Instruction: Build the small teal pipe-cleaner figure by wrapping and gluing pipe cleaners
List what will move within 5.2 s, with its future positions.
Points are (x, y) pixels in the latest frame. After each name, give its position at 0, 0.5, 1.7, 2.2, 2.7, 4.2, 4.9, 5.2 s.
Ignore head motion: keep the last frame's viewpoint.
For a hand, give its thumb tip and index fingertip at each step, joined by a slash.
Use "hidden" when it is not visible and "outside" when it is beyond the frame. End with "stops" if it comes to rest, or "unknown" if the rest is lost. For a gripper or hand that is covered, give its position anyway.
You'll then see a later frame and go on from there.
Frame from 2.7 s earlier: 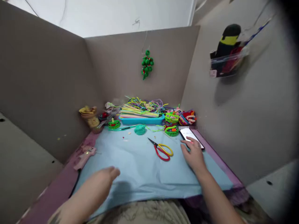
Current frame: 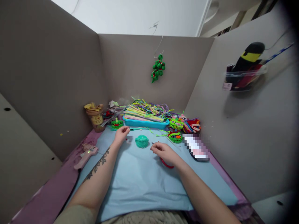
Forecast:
right hand: (152, 149)/(152, 151) (150, 131)/(150, 133) (152, 114)/(153, 116) (148, 111)/(147, 111) (146, 102)/(148, 104) (150, 113)/(145, 112) (141, 112)/(139, 113) (137, 112)/(137, 112)

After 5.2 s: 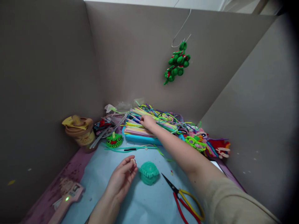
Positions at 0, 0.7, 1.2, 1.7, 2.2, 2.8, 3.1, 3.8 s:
dark blue pipe cleaner: (136, 119) (136, 118) (126, 115) (118, 96) (137, 174) (169, 199) (123, 184) (126, 159)
small white bead: (134, 162) (133, 161) (130, 162) (127, 163) (136, 172) (149, 190) hidden hidden
left hand: (133, 162)/(133, 157) (133, 162)/(133, 156) (131, 164)/(131, 156) (131, 165)/(129, 156) (139, 165)/(138, 163) (149, 189)/(149, 185) (162, 185)/(158, 179) (156, 185)/(154, 180)
right hand: (140, 122)/(141, 122) (140, 121)/(142, 120) (128, 113)/(130, 113) (113, 63)/(115, 69) (149, 172)/(141, 172) (206, 208)/(199, 197) (167, 180)/(165, 175) (158, 186)/(157, 183)

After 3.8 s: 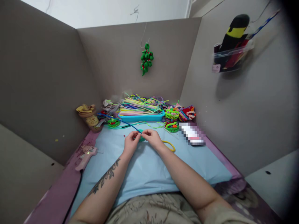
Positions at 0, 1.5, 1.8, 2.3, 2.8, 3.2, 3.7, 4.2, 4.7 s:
dark blue pipe cleaner: (120, 121) (116, 140) (117, 138) (118, 141) stops

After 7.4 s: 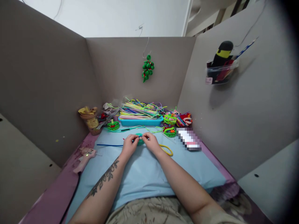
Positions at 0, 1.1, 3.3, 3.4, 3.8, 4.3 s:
dark blue pipe cleaner: (117, 146) (116, 146) (120, 158) (121, 158) (124, 158) (146, 131)
left hand: (139, 138)/(140, 138) (139, 138)/(139, 140) (142, 134)/(142, 135) (142, 133)/(142, 135) (142, 133)/(142, 134) (146, 138)/(146, 137)

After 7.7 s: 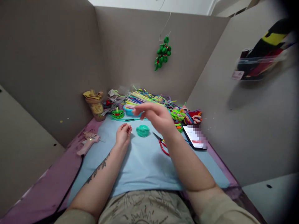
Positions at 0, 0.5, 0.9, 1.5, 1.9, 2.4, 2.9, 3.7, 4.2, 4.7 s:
teal pipe cleaner: (131, 119) (131, 119) (134, 121) (140, 125) (132, 124) (136, 124) (171, 140) (171, 142) (171, 143) (171, 140)
left hand: (129, 125)/(126, 124) (131, 126)/(129, 125) (132, 126)/(130, 125) (131, 125)/(129, 122) (126, 124)/(123, 123) (135, 126)/(133, 124) (145, 133)/(143, 129) (145, 133)/(143, 130) (146, 134)/(143, 130) (139, 132)/(138, 128)
right hand: (141, 112)/(136, 111) (146, 119)/(145, 119) (155, 116)/(154, 117) (167, 127)/(164, 124) (136, 126)/(133, 122) (143, 124)/(140, 123) (149, 132)/(145, 130) (148, 132)/(145, 132) (147, 133)/(145, 134) (150, 131)/(148, 133)

